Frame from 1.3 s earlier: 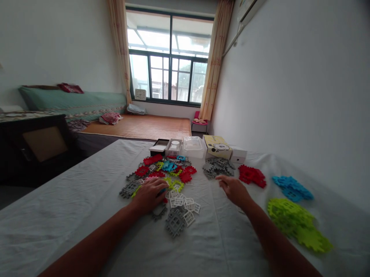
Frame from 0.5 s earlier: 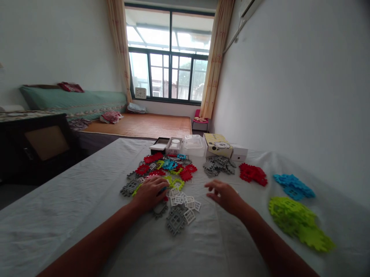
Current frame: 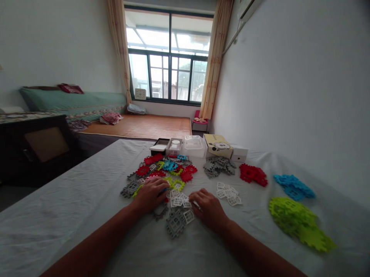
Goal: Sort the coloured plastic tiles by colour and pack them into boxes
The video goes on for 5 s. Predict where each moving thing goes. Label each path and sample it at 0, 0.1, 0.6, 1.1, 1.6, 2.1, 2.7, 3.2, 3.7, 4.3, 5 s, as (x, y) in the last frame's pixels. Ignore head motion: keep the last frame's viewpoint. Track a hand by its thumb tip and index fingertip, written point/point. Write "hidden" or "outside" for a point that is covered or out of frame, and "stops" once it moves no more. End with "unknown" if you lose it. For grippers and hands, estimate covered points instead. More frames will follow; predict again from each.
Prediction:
grey toothed square tile: (175, 224) (175, 224) (175, 224) (175, 224) (175, 224) (175, 224) (175, 224) (175, 224) (175, 224) (177, 226) (178, 212)
left hand: (168, 191)/(171, 189) (168, 191)/(171, 189) (167, 192)/(171, 189) (168, 191)/(171, 189) (168, 191)/(171, 189) (168, 192)/(171, 189) (168, 192)/(171, 190) (168, 192)/(171, 189) (168, 192)/(171, 189) (180, 241)/(187, 220) (172, 202)/(176, 197)
right hand: (194, 204)/(190, 203) (194, 204)/(191, 204) (216, 185)/(214, 181) (199, 196)/(194, 195) (201, 207)/(196, 198) (216, 187)/(210, 184) (202, 195)/(195, 192) (186, 215)/(177, 203) (199, 202)/(195, 199) (190, 229)/(186, 212) (199, 197)/(193, 190)

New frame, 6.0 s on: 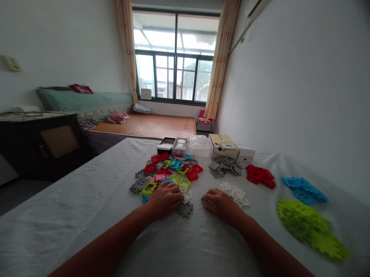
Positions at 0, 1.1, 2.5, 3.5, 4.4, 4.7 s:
left hand: (183, 201)/(184, 202) (185, 203)/(186, 202) (188, 210)/(195, 208) (186, 204)/(182, 207) (182, 198)/(182, 197) (182, 196)/(180, 199)
right hand: (206, 204)/(202, 202) (224, 190)/(221, 186) (196, 206)/(190, 201) (214, 193)/(208, 190) (207, 205)/(198, 200) (224, 188)/(217, 181)

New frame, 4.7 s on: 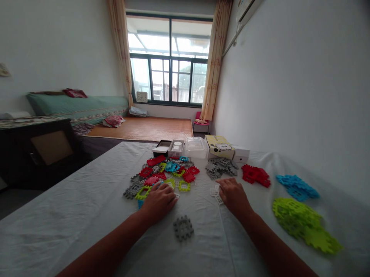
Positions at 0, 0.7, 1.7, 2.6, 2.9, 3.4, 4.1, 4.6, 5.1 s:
lime green frame tile: (184, 187) (184, 187) (189, 198) (275, 188) (271, 196) (264, 209) stops
small white lattice tile: hidden hidden hidden (184, 189) (184, 189) (182, 188) (213, 188) hidden hidden
grey window tile: hidden hidden hidden hidden (167, 207) (167, 207) (167, 207) (167, 207) (179, 195)
left hand: (178, 200)/(177, 202) (177, 198)/(182, 197) (181, 213)/(190, 206) (176, 199)/(182, 199) (168, 187)/(173, 185) (166, 187)/(170, 186) stops
right hand: (220, 189)/(214, 182) (192, 212)/(190, 206) (196, 200)/(191, 191) (282, 187)/(284, 194) (269, 189)/(269, 189) (184, 195)/(182, 193) (215, 183)/(216, 185) (174, 213)/(170, 202) (186, 196)/(185, 198)

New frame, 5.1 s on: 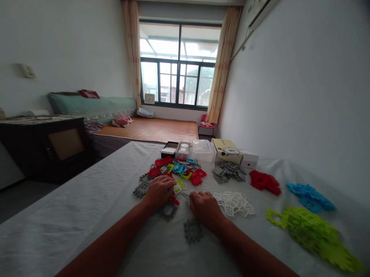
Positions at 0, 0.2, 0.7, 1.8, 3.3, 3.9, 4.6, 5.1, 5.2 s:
grey window tile: (187, 196) (211, 175) hidden hidden hidden hidden hidden hidden hidden
blue gear tile: hidden hidden hidden hidden hidden hidden (182, 190) (268, 177) (297, 184)
left hand: (174, 187)/(178, 186) (174, 187)/(178, 186) (171, 184)/(175, 184) (164, 178)/(165, 174) (164, 177)/(167, 175) (157, 177)/(161, 176) (159, 178)/(164, 176) stops
right hand: (194, 198)/(193, 199) (214, 174)/(213, 180) (203, 194)/(201, 192) (182, 191)/(180, 181) (312, 184)/(307, 178) (182, 179)/(175, 171) (184, 194)/(185, 192) (275, 178)/(274, 175) (301, 180)/(299, 177)

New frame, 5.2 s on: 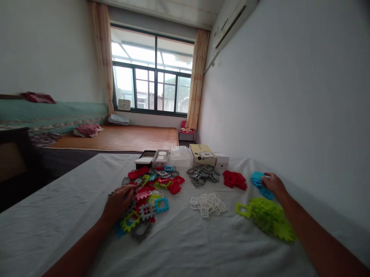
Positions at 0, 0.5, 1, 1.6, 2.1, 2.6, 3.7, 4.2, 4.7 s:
blue gear tile: hidden hidden (150, 181) (165, 184) (254, 178) hidden hidden hidden hidden
blue frame tile: (169, 168) (169, 168) (169, 168) (169, 168) (169, 168) (169, 168) (166, 169) (251, 174) (258, 181)
left hand: (134, 191)/(137, 188) (133, 190)/(137, 188) (128, 189)/(134, 191) (129, 188)/(134, 189) (128, 187)/(132, 188) (123, 187)/(127, 184) (125, 189)/(131, 188) stops
right hand: (259, 175)/(258, 172) (263, 173)/(261, 166) (154, 189)/(151, 182) (171, 182)/(170, 184) (259, 176)/(257, 180) (257, 169)/(256, 171) (172, 170)/(170, 169) (256, 174)/(254, 172) unknown

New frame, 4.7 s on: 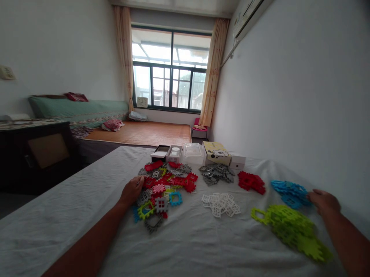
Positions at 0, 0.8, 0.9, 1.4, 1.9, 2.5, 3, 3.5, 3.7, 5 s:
red window tile: hidden (182, 186) (181, 185) (238, 164) hidden hidden hidden hidden hidden hidden
red frame tile: hidden hidden hidden (191, 178) (191, 178) (188, 179) (234, 169) (246, 179) hidden hidden
red solid toothed tile: hidden hidden hidden (188, 189) (188, 189) (188, 189) (188, 189) (188, 189) (188, 189) (256, 178)

